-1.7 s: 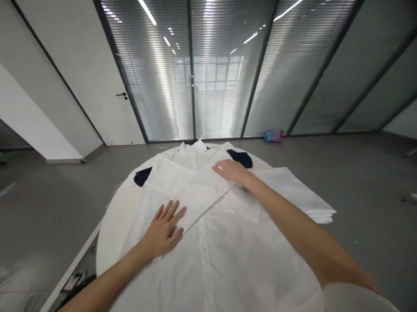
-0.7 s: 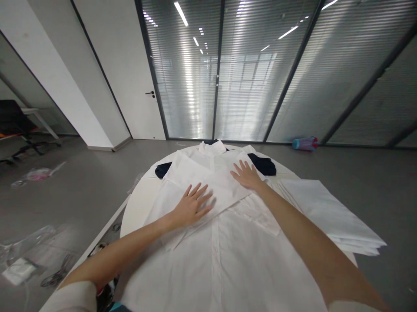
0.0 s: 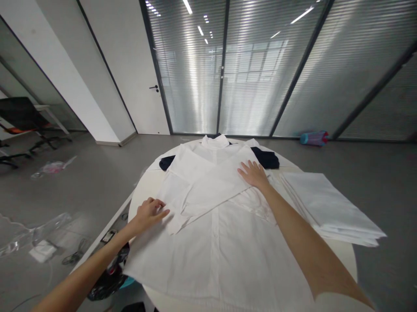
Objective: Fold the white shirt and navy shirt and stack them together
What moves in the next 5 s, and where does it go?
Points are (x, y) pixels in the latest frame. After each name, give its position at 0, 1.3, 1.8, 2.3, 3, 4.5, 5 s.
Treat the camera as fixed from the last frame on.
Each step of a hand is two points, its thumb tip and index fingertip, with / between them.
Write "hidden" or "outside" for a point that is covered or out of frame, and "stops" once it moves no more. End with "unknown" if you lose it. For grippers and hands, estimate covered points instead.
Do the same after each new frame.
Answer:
left hand: (168, 210)/(164, 207) (205, 200)/(207, 190) (197, 131)/(203, 136) (209, 144)/(208, 144) (210, 151)/(210, 152) (231, 162)/(234, 163) (309, 275)/(331, 280)
right hand: (238, 170)/(242, 163) (241, 160)/(246, 157) (242, 160)/(242, 160) (242, 159)/(241, 158) (223, 154)/(224, 155) (248, 149)/(250, 153) (268, 161)/(273, 165)

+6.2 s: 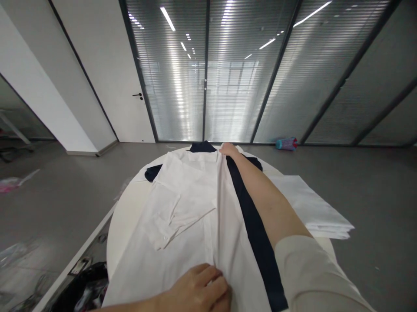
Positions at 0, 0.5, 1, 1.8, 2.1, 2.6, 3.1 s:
left hand: (227, 292)/(224, 297) (221, 299)/(216, 302) (216, 299)/(207, 306) outside/(264, 273) outside/(265, 310) (221, 251)/(222, 253) (161, 172)/(161, 172)
right hand: (220, 152)/(223, 150) (209, 158)/(211, 155) (206, 158)/(207, 157) (196, 165)/(203, 159) (195, 159)/(204, 153) (192, 160)/(191, 159) (115, 287)/(107, 293)

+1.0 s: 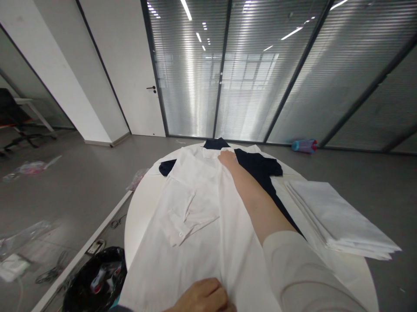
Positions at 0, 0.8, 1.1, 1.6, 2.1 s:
left hand: (236, 307)/(226, 311) outside/(288, 286) outside (245, 259)/(245, 260) (175, 167)/(175, 167)
right hand: (221, 155)/(222, 155) (211, 162)/(218, 156) (209, 156)/(219, 150) (208, 156)/(206, 156) (135, 279)/(127, 283)

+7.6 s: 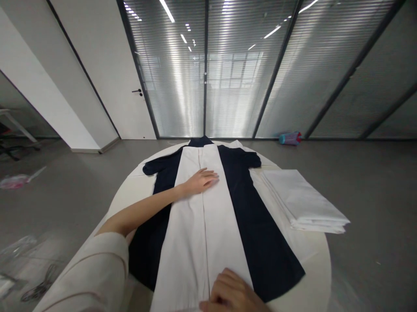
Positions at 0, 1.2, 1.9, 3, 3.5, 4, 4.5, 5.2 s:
white button-up shirt: (203, 212) (200, 219) (202, 219) (198, 194) (201, 191) stops
left hand: (213, 184)/(220, 182) (151, 311)/(180, 271) (164, 287)/(186, 270) (172, 209)/(174, 211) (176, 212)/(162, 189) (174, 204)/(174, 189) (194, 209)/(197, 195) (174, 223)/(186, 218)
right hand: (207, 304)/(210, 309) (252, 285)/(241, 282) (252, 285)/(233, 275) (227, 201)/(231, 206) (232, 200)/(231, 202) (229, 194)/(229, 184) (206, 209)/(208, 192) (228, 228)/(224, 225)

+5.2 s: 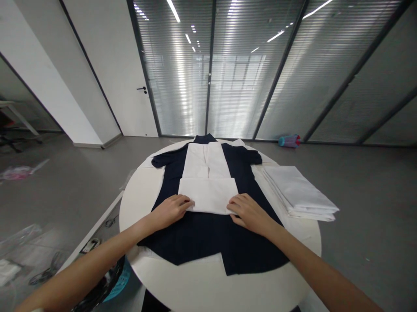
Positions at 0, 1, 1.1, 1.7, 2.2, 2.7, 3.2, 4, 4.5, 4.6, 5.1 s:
white button-up shirt: (208, 180) (209, 189) (209, 187) (208, 187) (205, 189) (205, 189) (209, 193) stops
left hand: (184, 208)/(195, 204) (184, 192)/(185, 181) (184, 190)/(185, 180) (206, 223)/(210, 201) (206, 148)/(204, 147) (210, 149)/(207, 147) (217, 176)/(213, 176) (190, 168)/(190, 163) (187, 170)/(185, 169) (181, 180)/(176, 175) (183, 216)/(185, 210)
right hand: (232, 213)/(228, 211) (236, 192)/(237, 196) (236, 191)/(237, 195) (215, 212)/(212, 197) (216, 213)/(213, 197) (216, 215)/(212, 199) (227, 161)/(229, 158) (222, 165)/(223, 165) (227, 169)/(229, 165) (233, 173)/(236, 176) (240, 208)/(248, 219)

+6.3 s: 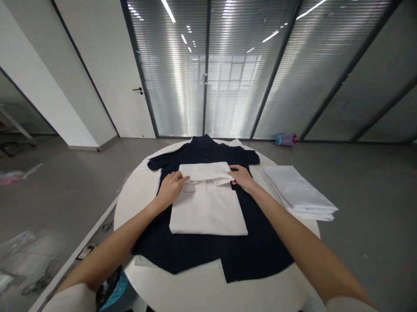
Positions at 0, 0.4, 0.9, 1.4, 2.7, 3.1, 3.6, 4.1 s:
white button-up shirt: (207, 197) (207, 197) (206, 198) (206, 198) (205, 192) (206, 191) (204, 177) (205, 177)
left hand: (181, 182)/(189, 178) (195, 176)/(195, 177) (203, 180)/(203, 170) (184, 212)/(190, 201) (181, 208)/(193, 195) (181, 206)/(191, 196) (187, 174)/(180, 166) (185, 168)/(183, 163)
right hand: (229, 174)/(228, 170) (223, 168)/(221, 163) (207, 174)/(209, 168) (226, 217)/(224, 210) (233, 226)/(227, 205) (236, 200)/(223, 194) (227, 177)/(231, 172) (227, 172)/(229, 166)

